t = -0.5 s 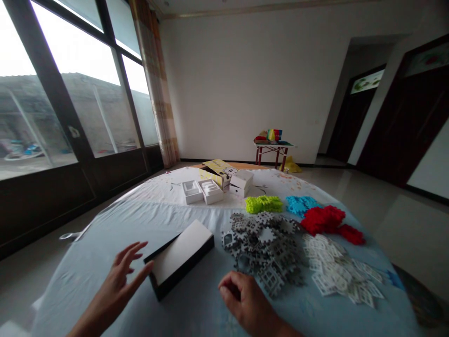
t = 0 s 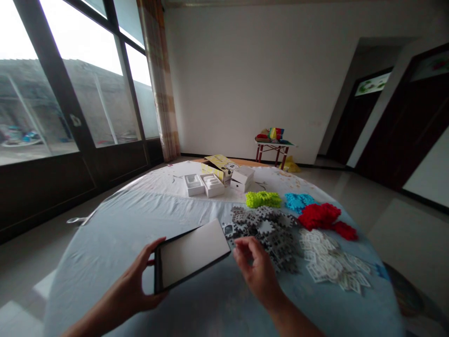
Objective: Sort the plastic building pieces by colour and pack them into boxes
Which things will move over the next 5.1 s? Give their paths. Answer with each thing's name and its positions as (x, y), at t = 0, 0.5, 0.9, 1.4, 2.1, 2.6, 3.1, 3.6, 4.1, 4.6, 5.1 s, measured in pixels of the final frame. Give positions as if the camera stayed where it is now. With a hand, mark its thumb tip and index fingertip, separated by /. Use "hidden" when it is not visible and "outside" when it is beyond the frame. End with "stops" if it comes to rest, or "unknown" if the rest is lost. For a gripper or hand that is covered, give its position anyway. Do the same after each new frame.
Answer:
black shallow box: (191, 259) (207, 270) (209, 279) (219, 287) (232, 285) (229, 282) stops
flat white box lid: (194, 252) (210, 264) (220, 251) (200, 223) (183, 232) stops
left hand: (162, 284)/(162, 240) (176, 304)/(177, 251) (179, 311)/(179, 254) (178, 330)/(188, 260) (195, 321)/(207, 249) (208, 243)/(211, 239) (201, 240)/(201, 235) (203, 244)/(204, 243) (204, 245)/(206, 246) stops
right hand: (236, 252)/(234, 245) (233, 258)/(235, 233) (249, 236)/(247, 220) (216, 213)/(216, 207) (235, 254)/(230, 247) (228, 311)/(227, 298) (252, 267)/(248, 265) (309, 232)/(317, 226) (303, 236)/(311, 231) stops

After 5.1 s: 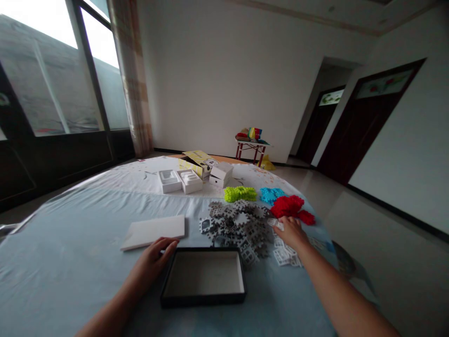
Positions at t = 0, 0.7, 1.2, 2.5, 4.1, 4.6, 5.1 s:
handful of white plastic pieces: (281, 227) (283, 226) (282, 222) (199, 280) stops
right hand: (276, 226)/(280, 222) (277, 225)/(282, 221) (279, 224)/(279, 218) (197, 248)/(200, 245) (279, 217)/(279, 215) (269, 219)/(280, 217) (272, 225)/(275, 224)

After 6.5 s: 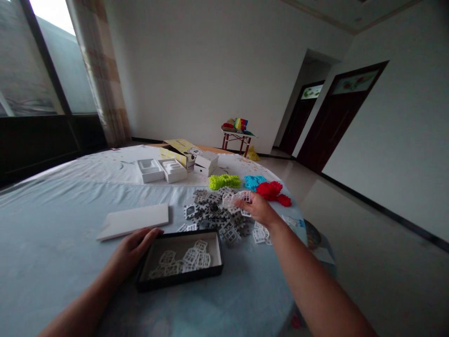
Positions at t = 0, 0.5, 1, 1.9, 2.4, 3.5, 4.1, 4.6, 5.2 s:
handful of white plastic pieces: (236, 201) (194, 235) hidden hidden hidden hidden hidden hidden hidden
handful of white plastic pieces: hidden hidden hidden hidden hidden hidden hidden (269, 217) (250, 191)
left hand: (159, 232)/(164, 233) (160, 232)/(164, 233) (161, 237)/(161, 245) (158, 243)/(153, 256) (159, 243)/(152, 256) (158, 239)/(159, 245) (158, 239)/(159, 245) (159, 240)/(157, 248) (160, 239)/(156, 249)
right hand: (235, 203)/(235, 201) (190, 240)/(193, 239) (200, 232)/(198, 230) (189, 236)/(189, 227) (187, 235)/(183, 229) (278, 210)/(280, 207) (266, 213)/(273, 212) (270, 211)/(269, 212) (249, 188)/(248, 187)

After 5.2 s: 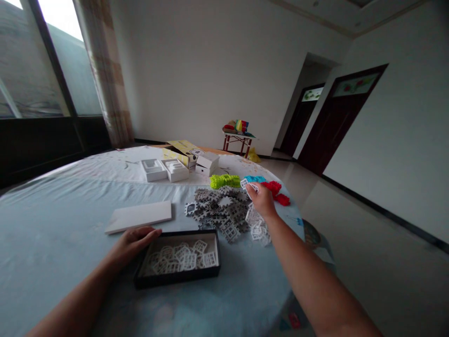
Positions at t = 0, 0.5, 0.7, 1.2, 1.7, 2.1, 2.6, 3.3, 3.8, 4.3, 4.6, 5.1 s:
handful of white plastic pieces: (249, 189) (193, 213) (185, 214) hidden hidden hidden hidden hidden hidden hidden hidden hidden
handful of white plastic pieces: hidden hidden hidden hidden hidden hidden (260, 219) (259, 203) (193, 243) hidden hidden hidden
right hand: (247, 186)/(247, 186) (182, 212)/(182, 212) (180, 217)/(179, 217) (183, 226)/(179, 225) (251, 224)/(250, 216) (255, 226)/(255, 217) (256, 215)/(256, 210) (255, 201)/(254, 197) (187, 229)/(184, 222) (253, 202)/(252, 198) (253, 209)/(258, 206) (263, 210)/(262, 206)

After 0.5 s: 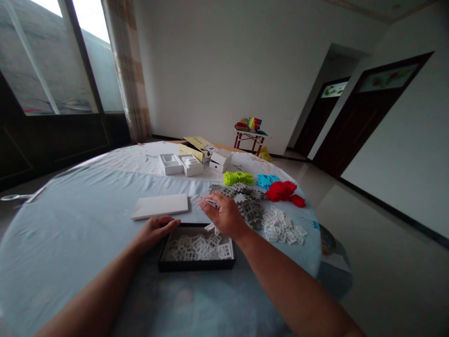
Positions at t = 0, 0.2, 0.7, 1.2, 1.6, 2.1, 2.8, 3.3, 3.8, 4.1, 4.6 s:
handful of white plastic pieces: hidden hidden hidden hidden hidden (273, 218) (273, 201) (212, 234) hidden hidden hidden
right hand: (202, 204)/(200, 203) (200, 208)/(197, 208) (203, 217)/(198, 216) (264, 222)/(264, 213) (268, 223)/(268, 215) (269, 213)/(269, 209) (270, 199)/(269, 195) (206, 220)/(202, 213) (267, 200)/(266, 196) (266, 207)/(271, 205) (276, 209)/(275, 205)

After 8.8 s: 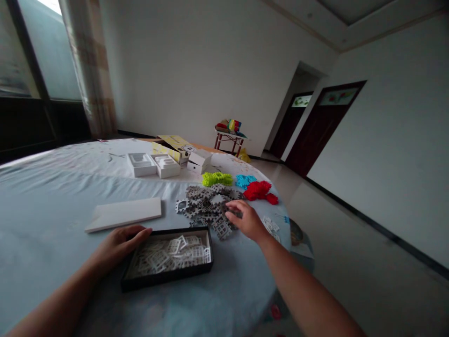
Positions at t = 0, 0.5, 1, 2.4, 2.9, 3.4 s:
black shallow box: (169, 257) (169, 257) (169, 257) (169, 257) (166, 241) (168, 243)
handful of white plastic pieces: hidden (254, 226) (252, 224) (253, 214) (207, 201) (186, 218)
left hand: (152, 233)/(152, 239) (153, 232)/(152, 235) (151, 228)/(149, 238) (153, 216)/(154, 226) (149, 217)/(155, 224) (150, 218)/(156, 224)
right hand: (228, 214)/(226, 206) (247, 230)/(257, 214) (250, 219)/(251, 215) (250, 206)/(253, 208) (201, 193)/(206, 194) (179, 203)/(185, 205)

